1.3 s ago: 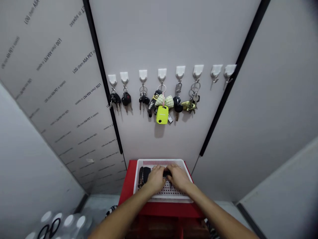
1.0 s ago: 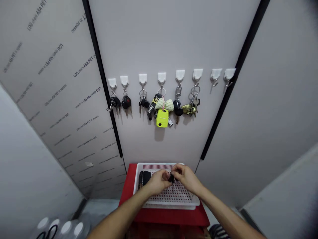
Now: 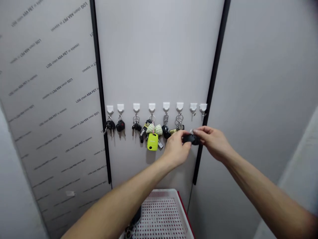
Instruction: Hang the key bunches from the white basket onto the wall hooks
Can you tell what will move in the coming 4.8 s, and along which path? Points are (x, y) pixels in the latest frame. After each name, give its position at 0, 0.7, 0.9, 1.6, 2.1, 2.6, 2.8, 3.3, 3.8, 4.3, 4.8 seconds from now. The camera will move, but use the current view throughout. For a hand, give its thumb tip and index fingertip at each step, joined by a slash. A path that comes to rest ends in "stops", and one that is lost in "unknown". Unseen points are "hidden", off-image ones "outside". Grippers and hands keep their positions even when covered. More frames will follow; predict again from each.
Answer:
bunch of large black-headed keys: (191, 139) (193, 125) stops
black car fob with leather strap: (135, 218) (135, 218) (130, 217) (139, 217) (160, 225) (155, 206) (174, 187) (218, 139) (208, 123) (206, 130) (206, 130)
left hand: (188, 143)/(190, 136) (170, 165)/(175, 154) (132, 206)/(136, 197) (131, 221)/(136, 206) (150, 211)/(151, 213) (160, 197)/(156, 190) (177, 199)/(175, 190) (220, 156)/(219, 140) (214, 146)/(214, 131) (168, 165)/(169, 154) (146, 159)/(138, 138)
right hand: (192, 131)/(194, 133) (202, 130)/(200, 125) (177, 177)/(173, 172) (145, 220)/(146, 211) (154, 211)/(152, 211) (160, 193)/(160, 196) (174, 182)/(172, 183) (215, 130)/(217, 132) (206, 116)/(206, 118) (196, 143)/(194, 139) (155, 144)/(165, 123)

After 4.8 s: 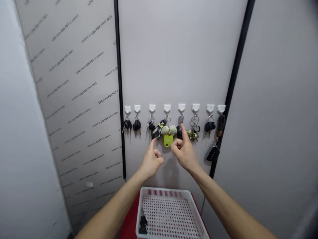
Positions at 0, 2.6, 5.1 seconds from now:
black key bunch with silver clip: (128, 125) (125, 109) hidden
key bunch with neon yellow tag and bow: (168, 137) (180, 120) (167, 203)
left hand: (164, 157)/(155, 137) (132, 113)/(128, 113) (157, 207)/(161, 192)
right hand: (174, 143)/(183, 123) (171, 100)/(170, 103) (184, 130)/(185, 124)

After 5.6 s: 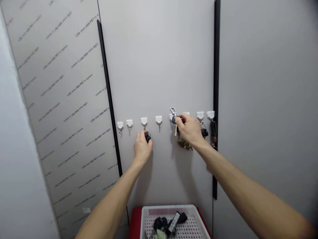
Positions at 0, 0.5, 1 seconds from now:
bunch of small black-headed keys: (148, 137) (141, 120) (142, 127)
black key with metal carabiner: (175, 119) (182, 155) (198, 238)
left hand: (149, 140)/(147, 132) (143, 122)/(144, 121) (149, 124)/(146, 127)

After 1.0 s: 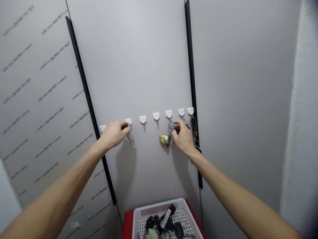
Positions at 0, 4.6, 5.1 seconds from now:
black car fob with leather strap: (195, 134) (191, 148) (203, 144)
left hand: (130, 125)/(129, 128) outside unknown
right hand: (173, 130)/(171, 122) (163, 115)/(170, 119) (165, 113)/(173, 118)

